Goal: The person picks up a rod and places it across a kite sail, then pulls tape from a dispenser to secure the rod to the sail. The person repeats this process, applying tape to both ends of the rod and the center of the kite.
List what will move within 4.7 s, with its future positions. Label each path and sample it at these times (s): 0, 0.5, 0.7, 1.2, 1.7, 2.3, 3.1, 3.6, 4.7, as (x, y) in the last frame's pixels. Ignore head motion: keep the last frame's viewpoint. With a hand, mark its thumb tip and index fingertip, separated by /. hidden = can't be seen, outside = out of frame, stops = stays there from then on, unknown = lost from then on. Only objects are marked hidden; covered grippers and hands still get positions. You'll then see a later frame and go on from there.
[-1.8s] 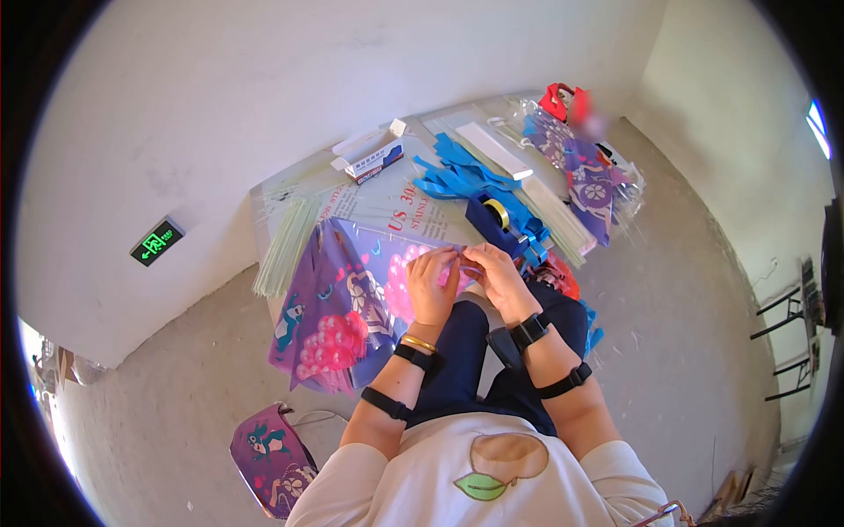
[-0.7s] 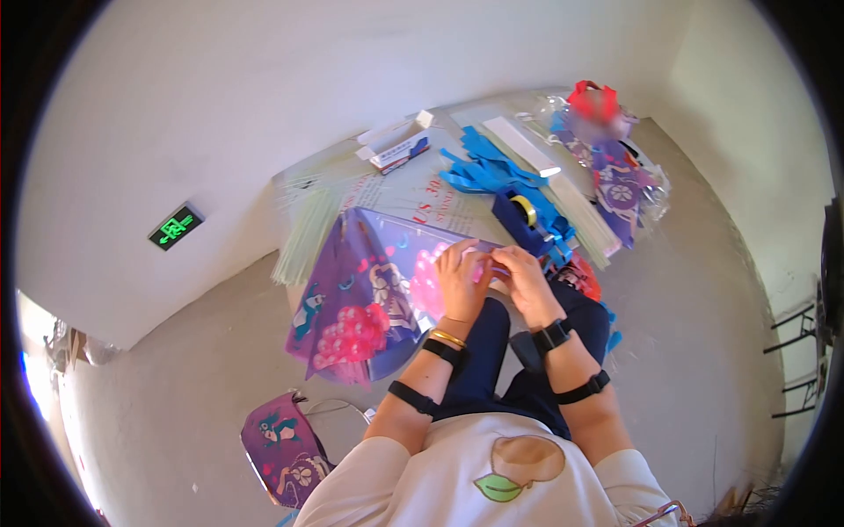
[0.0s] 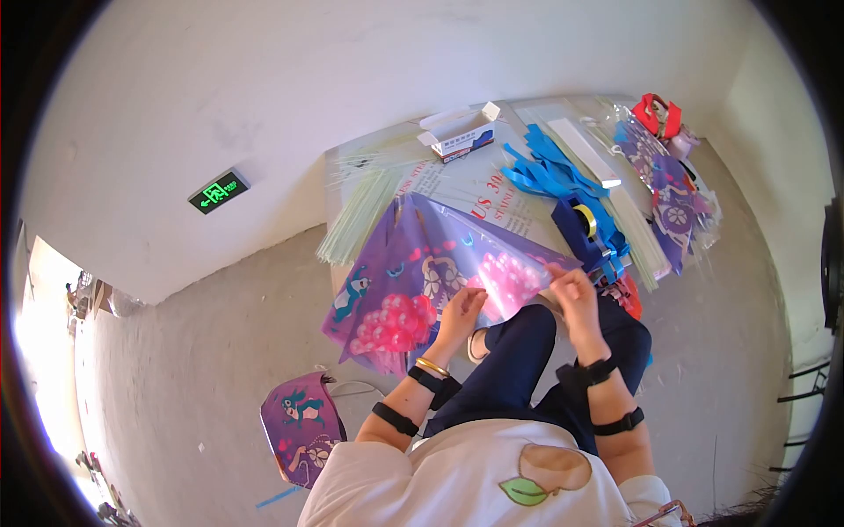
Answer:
left hand: (485, 296)/(483, 293) (408, 333)/(405, 341) (380, 336)/(373, 342) (405, 309)/(393, 292) (418, 263)/(405, 246) (417, 267)/(402, 247) (417, 268)/(397, 250) unknown
right hand: (551, 284)/(555, 286) (488, 341)/(486, 337) (522, 328)/(518, 328) (530, 313)/(526, 315) (479, 241)/(480, 239) (405, 227)/(401, 224) (406, 233)/(407, 231) (404, 236)/(406, 231) (427, 226)/(417, 215)

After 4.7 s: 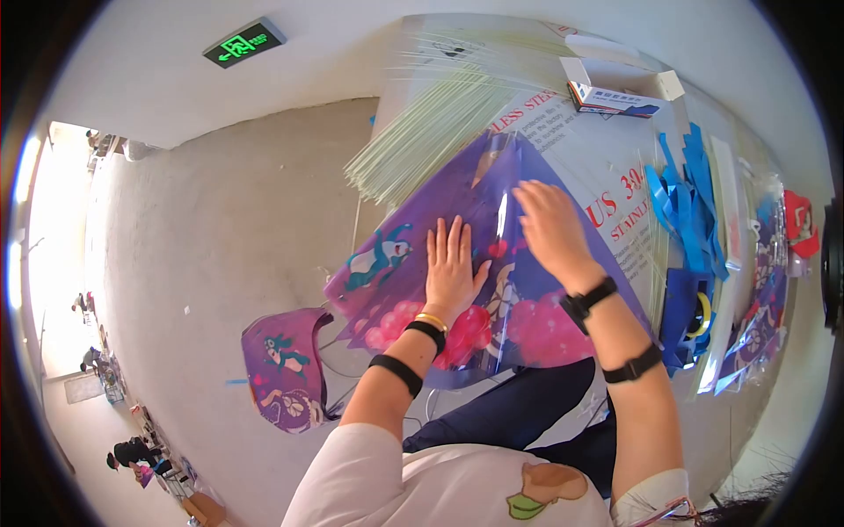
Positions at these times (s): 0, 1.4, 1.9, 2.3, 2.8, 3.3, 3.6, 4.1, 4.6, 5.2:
thin rod with white connector: hidden hidden hidden (664, 249) (691, 406) (651, 483) (632, 490) (633, 448) (606, 322) (603, 303)
left hand: (486, 262)/(465, 225) (573, 310)/(586, 281) (574, 309)/(585, 278) (572, 308)/(584, 278) (654, 461)/(674, 443) (637, 501)/(653, 487) (624, 492)/(641, 481) (622, 451)/(635, 440) (559, 330)/(570, 295) (569, 317)/(581, 281)
right hand: (527, 222)/(520, 196) (651, 352)/(656, 345) (650, 260)/(651, 255) (672, 324)/(668, 322) (660, 472)/(658, 464) (642, 517)/(644, 512) (636, 524)/(640, 519) (645, 489)/(647, 487) (623, 378)/(624, 377) (624, 352)/(624, 352)

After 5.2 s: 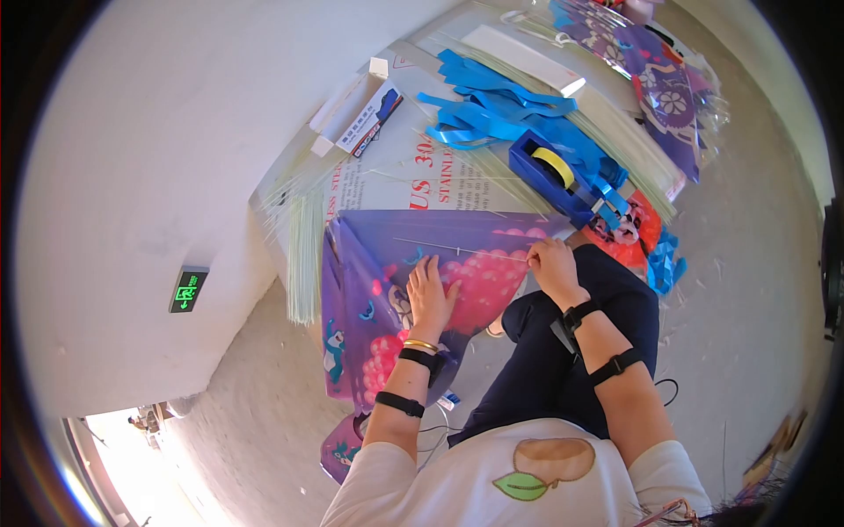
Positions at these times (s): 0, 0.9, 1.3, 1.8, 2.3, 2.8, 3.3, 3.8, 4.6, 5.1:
thin rod with white connector: (470, 250) (463, 275) (462, 274) (453, 243) (452, 244) (448, 242) (447, 241) (441, 241) (454, 243) (455, 243)
left hand: (457, 283)/(434, 256) (452, 292)/(419, 262) (450, 290)/(417, 262) (450, 290)/(417, 246) (449, 295)/(419, 237) unknown
right hand: (533, 259)/(532, 259) (533, 275)/(533, 275) (528, 278)/(529, 277) (517, 249)/(516, 246) (517, 250)/(518, 250) (513, 249)/(513, 250) (462, 252)/(462, 239) (444, 249)/(445, 235) (491, 288)/(500, 250) (490, 284)/(500, 249)

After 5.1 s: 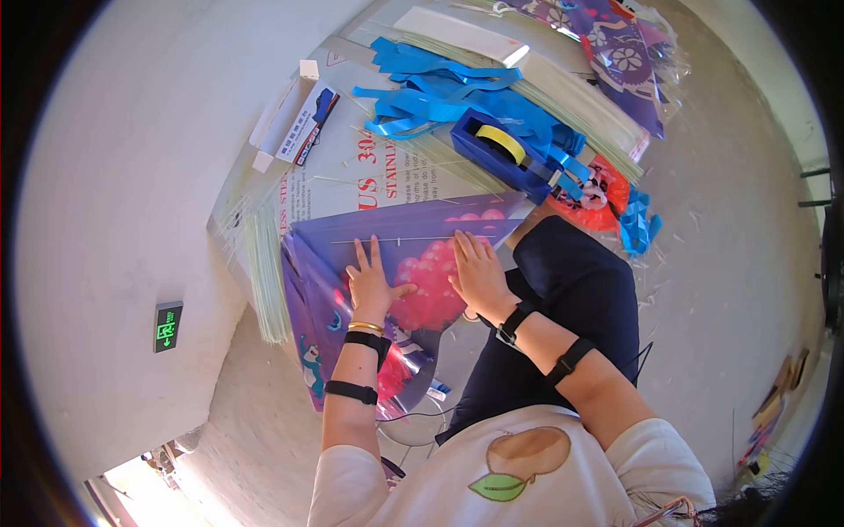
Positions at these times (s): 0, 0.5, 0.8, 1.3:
right hand: (451, 277)/(456, 238) (450, 275)/(455, 238) (450, 274)/(452, 238) (421, 255)/(415, 233)

